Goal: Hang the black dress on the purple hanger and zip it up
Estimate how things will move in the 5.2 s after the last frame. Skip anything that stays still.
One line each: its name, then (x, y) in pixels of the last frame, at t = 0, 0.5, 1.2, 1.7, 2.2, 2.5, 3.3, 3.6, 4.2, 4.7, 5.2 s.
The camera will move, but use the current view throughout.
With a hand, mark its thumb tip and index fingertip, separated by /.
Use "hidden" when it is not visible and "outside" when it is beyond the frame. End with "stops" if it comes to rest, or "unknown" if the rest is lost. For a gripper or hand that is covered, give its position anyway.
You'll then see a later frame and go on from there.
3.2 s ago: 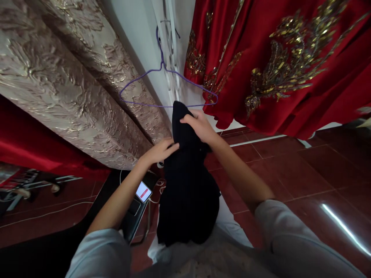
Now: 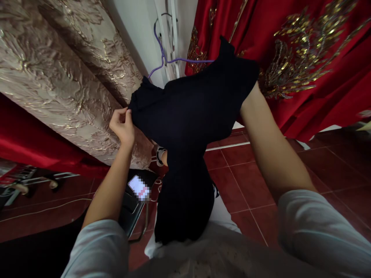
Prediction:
black dress: (187, 147) (186, 148) (185, 145) (181, 181) (183, 172) (181, 156) (187, 153) (188, 146) (185, 146) (184, 139) (184, 152)
purple hanger: (165, 63) (165, 63) (164, 62) (138, 97) (138, 114) (174, 65) (182, 68) stops
left hand: (129, 111)/(130, 111) (158, 131)/(158, 130) (144, 118)/(144, 116) (147, 97)/(151, 100) (135, 124)/(140, 119) (135, 112)/(134, 99) (178, 143)/(184, 142) (185, 150)/(186, 147) (184, 154)/(184, 152) (191, 143)/(192, 143) (175, 86)/(170, 85)

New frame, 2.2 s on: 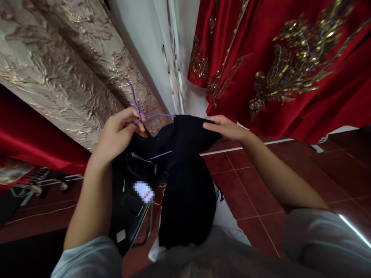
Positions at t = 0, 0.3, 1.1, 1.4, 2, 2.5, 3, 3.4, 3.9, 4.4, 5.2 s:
black dress: (185, 174) (183, 158) (189, 156) (191, 148) (188, 149) (186, 142) (187, 155) (188, 157) (187, 180) (187, 175) (186, 165)
purple hanger: (143, 119) (175, 73) (183, 75) stops
left hand: (140, 128)/(144, 124) (140, 117)/(139, 105) (180, 146)/(186, 145) (187, 152)/(188, 150) (187, 156)/(187, 155) (194, 146)/(195, 146) (176, 92)/(172, 92) (146, 115)/(147, 119) (182, 125)/(183, 125) (183, 139)/(180, 138) (141, 111)/(143, 114)
right hand: (202, 125)/(198, 131) (249, 83)/(244, 88) (237, 101)/(249, 93) (193, 149)/(191, 157) (189, 156)/(188, 165) (190, 71)/(187, 92) (186, 111)/(185, 121) (175, 129)/(180, 137) (197, 144)/(203, 138) (196, 124)/(196, 118) (206, 108)/(212, 115)

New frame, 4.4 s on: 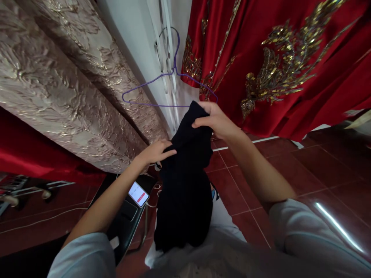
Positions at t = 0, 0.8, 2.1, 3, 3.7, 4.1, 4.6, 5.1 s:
black dress: (184, 176) (182, 166) (186, 150) (183, 186) (178, 160) (177, 157) (183, 153) (182, 151)
purple hanger: (174, 79) (174, 79) (174, 79) (177, 139) (146, 71) (163, 74) stops
left hand: (179, 140)/(175, 139) (133, 111)/(136, 114) (146, 96)/(146, 97) (173, 159)/(176, 154) (136, 106)/(131, 99) (161, 134)/(162, 125) (185, 150)/(187, 152) (182, 162)/(181, 155)
right hand: (192, 124)/(192, 118) (201, 108)/(206, 115) unknown

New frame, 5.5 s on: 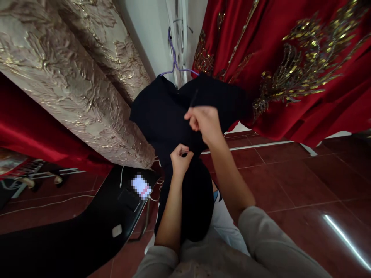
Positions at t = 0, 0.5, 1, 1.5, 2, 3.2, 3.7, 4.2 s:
black dress: (184, 141) (185, 153) (186, 158) (184, 186) (184, 183) (182, 164) (188, 147) (191, 144)
left hand: (190, 152)/(188, 151) (189, 101)/(183, 98) unknown
right hand: (187, 110)/(185, 121) (188, 87)/(186, 103) (178, 139)/(179, 147) (178, 150)/(177, 139) (187, 133)/(192, 137) (208, 106)/(218, 112) (244, 77)/(242, 82) unknown

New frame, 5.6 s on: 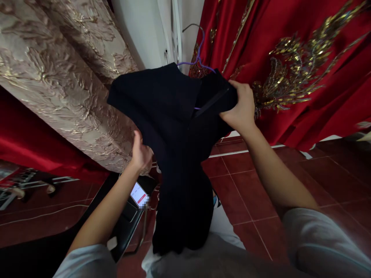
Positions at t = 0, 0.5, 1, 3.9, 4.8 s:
black dress: (182, 154) (185, 160) (183, 157) (184, 167) (184, 196)
purple hanger: (198, 63) (184, 81) stops
left hand: (140, 131)/(155, 127) (160, 158)/(157, 155) (159, 163)/(156, 156) unknown
right hand: (218, 109)/(226, 84) (206, 128)/(211, 116) (194, 156)/(197, 161) (185, 155)/(186, 162) (194, 158)/(194, 155)

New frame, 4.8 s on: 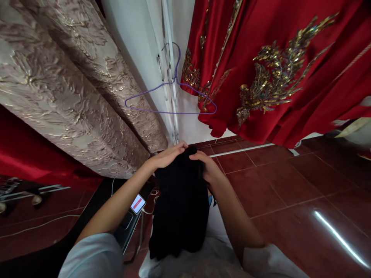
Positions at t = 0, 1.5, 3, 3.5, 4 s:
black dress: (180, 197) (178, 181) (185, 166) (188, 157) (191, 149)
purple hanger: (174, 88) (174, 88) (174, 88) (174, 88) (192, 52)
left hand: (184, 151)/(189, 156) (144, 144)/(142, 146) (142, 85)/(136, 93) (154, 98)/(153, 102) (153, 94)/(154, 91)
right hand: (188, 158)/(188, 156) (199, 116)/(203, 123) unknown

